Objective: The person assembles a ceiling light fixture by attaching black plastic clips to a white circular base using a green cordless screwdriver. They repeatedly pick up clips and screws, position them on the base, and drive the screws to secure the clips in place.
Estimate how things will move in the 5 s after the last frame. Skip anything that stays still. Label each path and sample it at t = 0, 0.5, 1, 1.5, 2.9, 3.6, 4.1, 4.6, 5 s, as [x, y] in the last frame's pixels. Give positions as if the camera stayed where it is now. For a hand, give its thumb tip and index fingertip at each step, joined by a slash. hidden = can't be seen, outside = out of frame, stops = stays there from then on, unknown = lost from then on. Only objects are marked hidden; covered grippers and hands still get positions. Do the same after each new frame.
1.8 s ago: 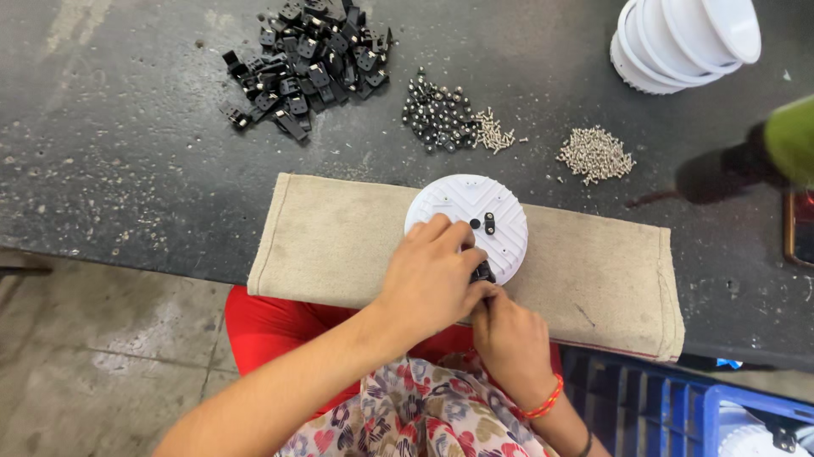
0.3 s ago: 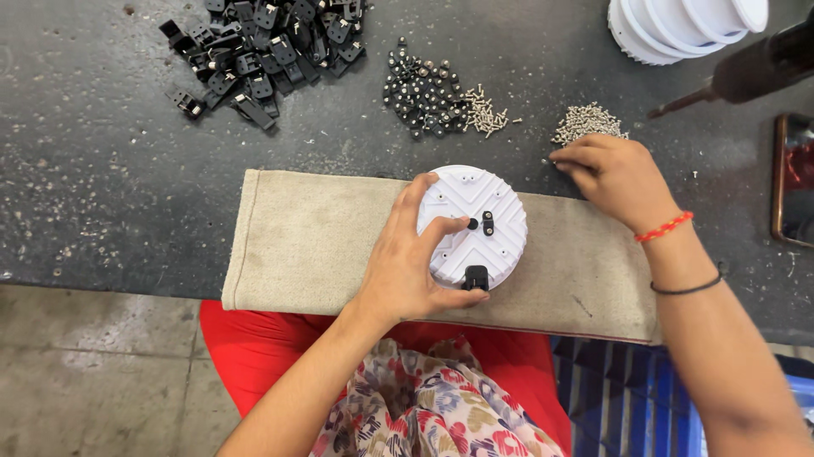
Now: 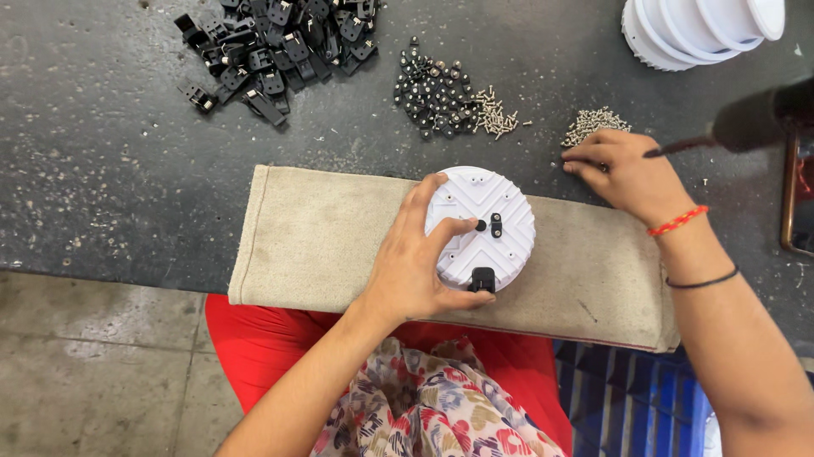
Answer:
green electric screwdriver: [761, 121] [761, 121] [761, 121] [761, 121] [761, 121] [761, 121] [761, 121] [751, 192] [646, 273]
right hand: [572, 169]/[569, 159] [501, 281]/[497, 265] [513, 282]/[496, 266] [516, 282]/[497, 266] [597, 176]/[600, 170] [501, 286]/[488, 267] [499, 293]/[489, 276] [769, 176]/outside [664, 253]/[727, 222]

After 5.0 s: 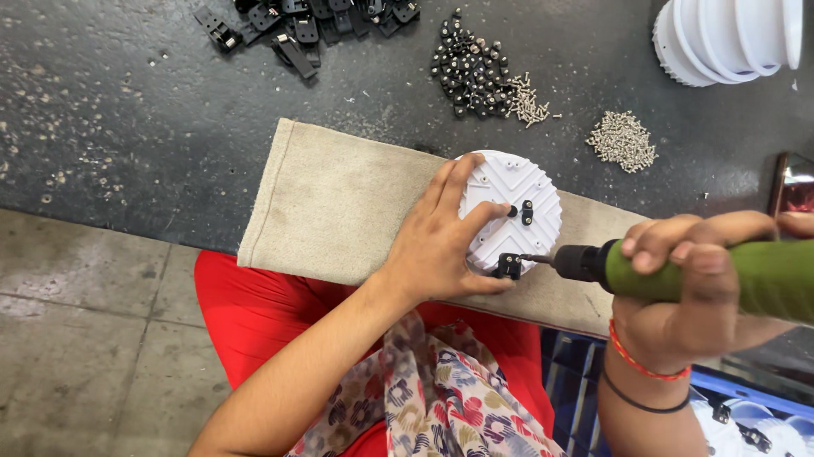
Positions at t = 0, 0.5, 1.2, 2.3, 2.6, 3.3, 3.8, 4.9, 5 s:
white circular light base: [504, 213] [503, 214] [502, 213] [500, 216] [499, 218] [503, 222] [502, 222] [492, 232] [498, 234]
black plastic spring clip: [509, 265] [509, 265] [509, 266] [509, 267] [509, 266] [467, 206] [471, 205] [514, 175] [514, 175]
green electric screwdriver: [693, 270] [687, 277] [694, 273] [692, 256] [807, 263] outside stops
left hand: [504, 279]/[504, 209] [505, 280]/[505, 208] [506, 281]/[503, 210] [505, 280]/[505, 208] [529, 273]/[496, 192] [440, 226]/[462, 187] [511, 254]/[466, 199] [427, 48]/[419, 9] [425, 52]/[418, 28]
right hand: [707, 253]/[770, 229] [702, 263]/[771, 237] [669, 246]/[742, 236] [652, 226]/[725, 206] [809, 281]/outside [753, 206]/[794, 205] [551, 223]/[553, 189] [552, 236]/[560, 219] [545, 248]/[564, 217]

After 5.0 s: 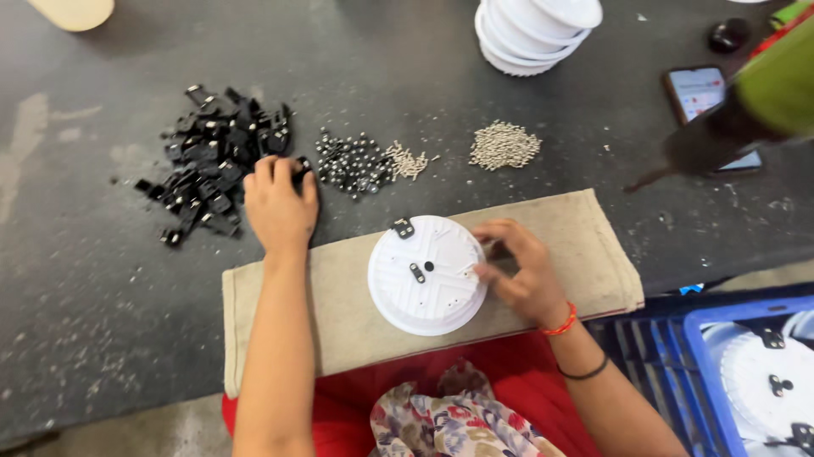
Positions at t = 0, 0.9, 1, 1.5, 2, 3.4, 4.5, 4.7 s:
black plastic spring clip: [300, 170] [291, 201] [309, 228] [460, 389] hidden [469, 295] [464, 317] [454, 313]
left hand: [313, 169]/[298, 158] [313, 199]/[294, 189] [339, 237]/[324, 229] [467, 405]/[465, 382] unknown
right hand: [474, 266]/[478, 233] [469, 285]/[475, 254] [470, 312]/[474, 273] [475, 399]/[465, 350] [465, 362]/[462, 340] [477, 329]/[489, 328] [470, 361]/[485, 346] [472, 376]/[496, 361]

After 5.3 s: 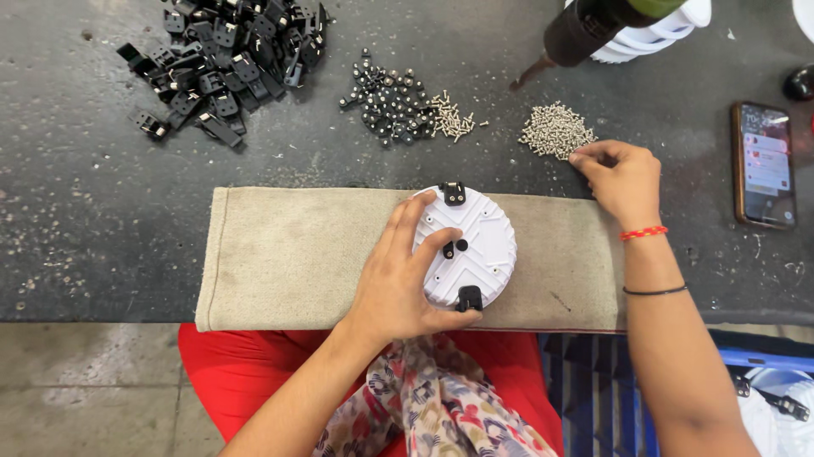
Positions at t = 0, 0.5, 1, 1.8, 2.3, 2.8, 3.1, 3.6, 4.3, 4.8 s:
green electric screwdriver: [604, 19] [604, 19] [604, 19] [604, 19] [604, 19] [604, 19] [604, 19] [604, 19] [604, 19] [656, 130]
small silver screw: hidden [561, 162] [546, 190] [472, 290] stops
small silver screw: hidden hidden hidden hidden hidden hidden [560, 181] [474, 288] [469, 289] [468, 291]
right hand: [576, 157]/[580, 153] [566, 159]/[571, 151] [560, 199]/[555, 186] [485, 288]/[491, 269] [585, 171]/[574, 160] [564, 180]/[562, 174] [570, 183]/[566, 173] [497, 289]/[490, 274] [497, 305]/[474, 286] [509, 312]/[489, 290]

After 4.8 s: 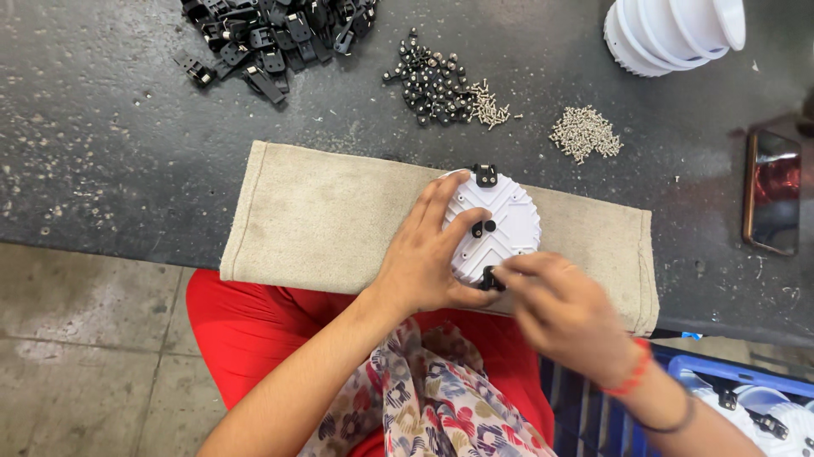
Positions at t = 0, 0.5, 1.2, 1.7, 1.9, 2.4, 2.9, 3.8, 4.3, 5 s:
white circular light base: [483, 230] [485, 228] [483, 227] [480, 227] [479, 228] [482, 227] [480, 226] [480, 230] [473, 222] [482, 211]
black plastic spring clip: [492, 279] [494, 278] [497, 278] [497, 279] [498, 279] [499, 278] [499, 280] [494, 276] [478, 271] [479, 250]
green electric screwdriver: [741, 140] [738, 227] [621, 263] [606, 265] [606, 265] [612, 267] [599, 261] [739, 255] outside [775, 266]
left hand: [490, 292]/[483, 212] [491, 291]/[485, 214] [496, 291]/[486, 213] [496, 291]/[488, 213] [496, 291]/[487, 212] [497, 290]/[488, 213] [499, 292]/[488, 213] [492, 291]/[484, 213] [488, 276]/[446, 249] [487, 265]/[477, 274]
right hand: [528, 296]/[513, 272] [754, 237]/[791, 188] [682, 261]/[727, 216] [643, 263]/[693, 231] [646, 255]/[697, 219] [677, 263]/[717, 226] [673, 261]/[705, 225] outside outside outside/[787, 183]

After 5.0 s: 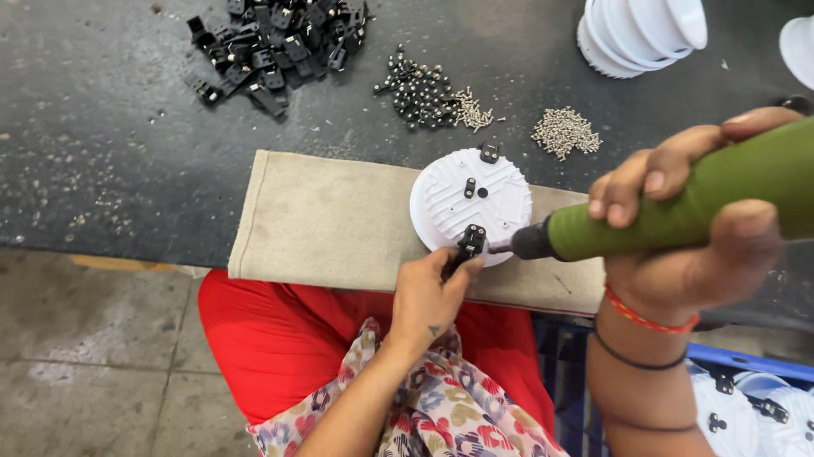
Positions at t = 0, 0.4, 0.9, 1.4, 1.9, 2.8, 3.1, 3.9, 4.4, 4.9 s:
black plastic spring clip: [469, 244] [486, 258] stops
green electric screwdriver: [680, 206] [646, 205] [622, 215] [627, 202] [635, 217] [626, 223] [617, 234] [647, 188] [642, 200] [652, 211]
left hand: [477, 257]/[469, 267] [488, 265]/[483, 310] stops
right hand: [767, 228]/[721, 154] [714, 215]/[696, 154] [665, 216]/[667, 167] [716, 184]/[671, 169] [744, 202]/[694, 182] [723, 218]/[676, 190] [734, 278]/[670, 202] [787, 237]/[643, 170] [787, 255]/[646, 177] [810, 271]/[697, 169]

